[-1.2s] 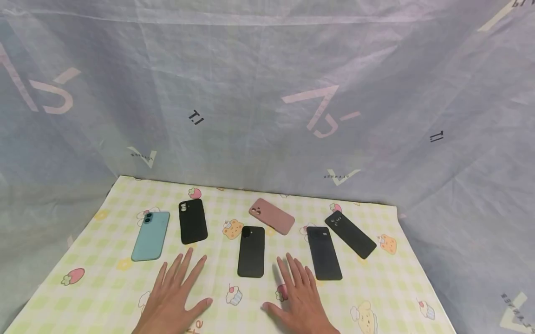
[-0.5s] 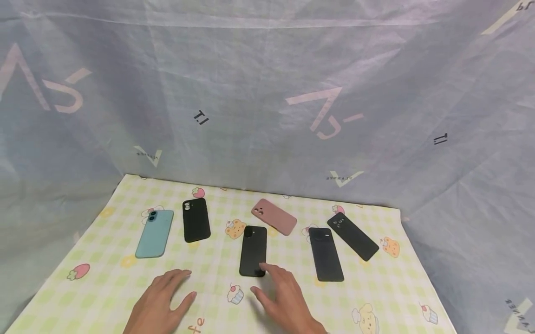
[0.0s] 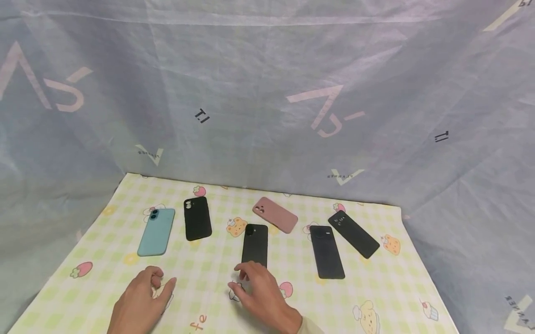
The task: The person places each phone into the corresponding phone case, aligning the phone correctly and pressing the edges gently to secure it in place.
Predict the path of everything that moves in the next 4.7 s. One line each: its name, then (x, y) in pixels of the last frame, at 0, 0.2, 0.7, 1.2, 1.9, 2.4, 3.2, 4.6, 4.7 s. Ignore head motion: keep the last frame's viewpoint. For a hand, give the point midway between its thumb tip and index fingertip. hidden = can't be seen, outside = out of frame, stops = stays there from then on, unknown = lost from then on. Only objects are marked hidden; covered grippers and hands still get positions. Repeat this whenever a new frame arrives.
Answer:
left hand: (169, 281) (161, 279) (145, 265) (138, 253) (142, 243) (143, 234) (150, 227) (154, 231) (154, 231)
right hand: (231, 279) (224, 277) (210, 265) (205, 252) (203, 238) (204, 226) (199, 222) stops

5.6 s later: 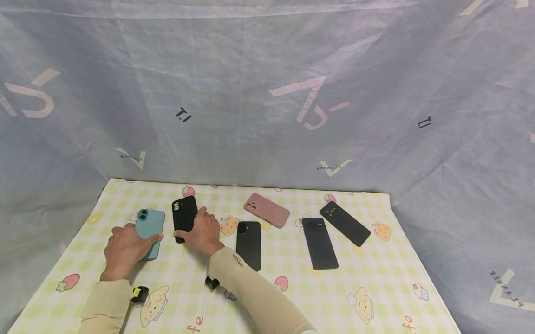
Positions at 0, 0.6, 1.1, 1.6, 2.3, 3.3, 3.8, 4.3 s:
teal smartphone: (148, 234) (148, 236) (147, 241) (147, 244) (146, 258) (151, 268) (154, 261) (159, 253)
black phone case: (186, 219) (186, 220) (187, 221) (186, 225) (187, 231) (187, 244) (184, 246) (176, 249)
left hand: (145, 236) (141, 231) (139, 236) (131, 236) (130, 252) (137, 263) (141, 256) (147, 245)
right hand: (187, 223) (189, 222) (194, 222) (195, 224) (195, 229) (197, 242) (194, 246) (187, 250)

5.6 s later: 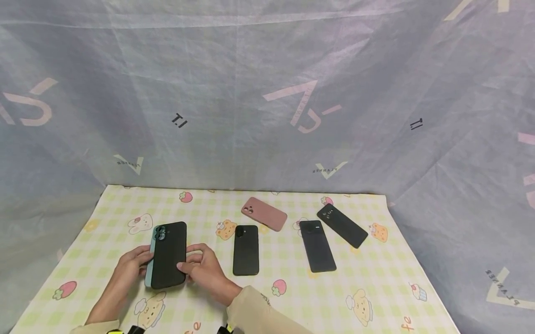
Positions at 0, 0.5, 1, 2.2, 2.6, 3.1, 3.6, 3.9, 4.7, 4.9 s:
teal smartphone: (165, 257) (167, 256) (168, 256) (170, 258) (170, 258) (172, 256) (175, 260) (174, 264) (169, 283) (170, 281)
black phone case: (169, 255) (172, 253) (171, 255) (170, 258) (170, 258) (172, 256) (175, 260) (174, 264) (169, 283) (170, 281)
left hand: (152, 248) (155, 248) (155, 248) (165, 247) (164, 247) (166, 247) (164, 251) (159, 248) (169, 248) (167, 247)
right hand: (181, 257) (181, 255) (181, 257) (180, 259) (177, 261) (171, 265) (174, 267) (174, 271) (173, 290) (176, 287)

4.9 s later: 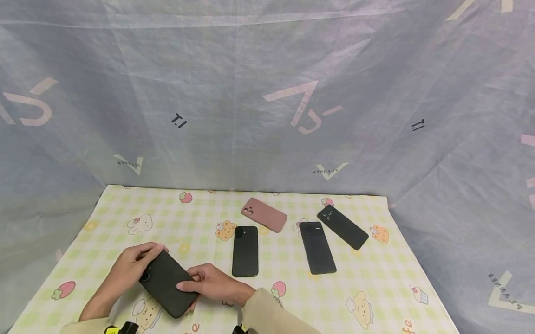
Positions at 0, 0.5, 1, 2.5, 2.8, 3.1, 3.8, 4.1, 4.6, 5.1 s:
teal smartphone: (169, 282) (166, 276) (164, 271) (165, 271) (165, 273) (164, 274) (163, 276) (164, 275) (165, 275) (167, 271)
black phone case: (169, 282) (166, 276) (164, 271) (165, 271) (165, 273) (164, 274) (163, 276) (164, 275) (165, 275) (167, 271)
left hand: (166, 248) (154, 246) (144, 249) (140, 253) (140, 254) (141, 253) stops
right hand: (174, 288) (183, 273) (189, 261) (189, 258) (188, 259) (187, 261) (186, 265) stops

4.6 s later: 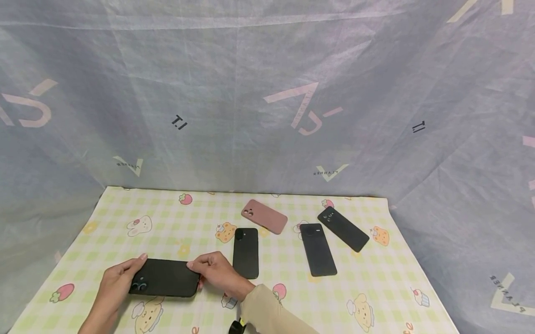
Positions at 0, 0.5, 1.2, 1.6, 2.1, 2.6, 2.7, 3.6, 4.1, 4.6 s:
teal smartphone: (165, 277) (166, 273) (169, 264) (169, 264) (172, 268) stops
black phone case: (165, 277) (166, 273) (169, 264) (169, 264) (172, 268) stops
left hand: (143, 255) (141, 251) (139, 249) (141, 245) (155, 236) stops
right hand: (187, 269) (188, 268) (186, 267) (185, 273) (183, 285) stops

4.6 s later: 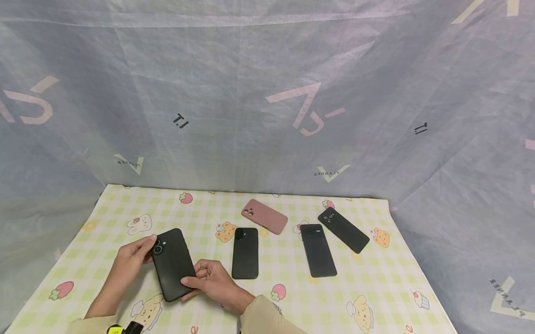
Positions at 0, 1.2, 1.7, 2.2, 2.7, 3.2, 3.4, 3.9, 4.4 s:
right hand: (183, 282) (181, 283) (181, 283) (182, 282) (180, 278) (168, 286) stops

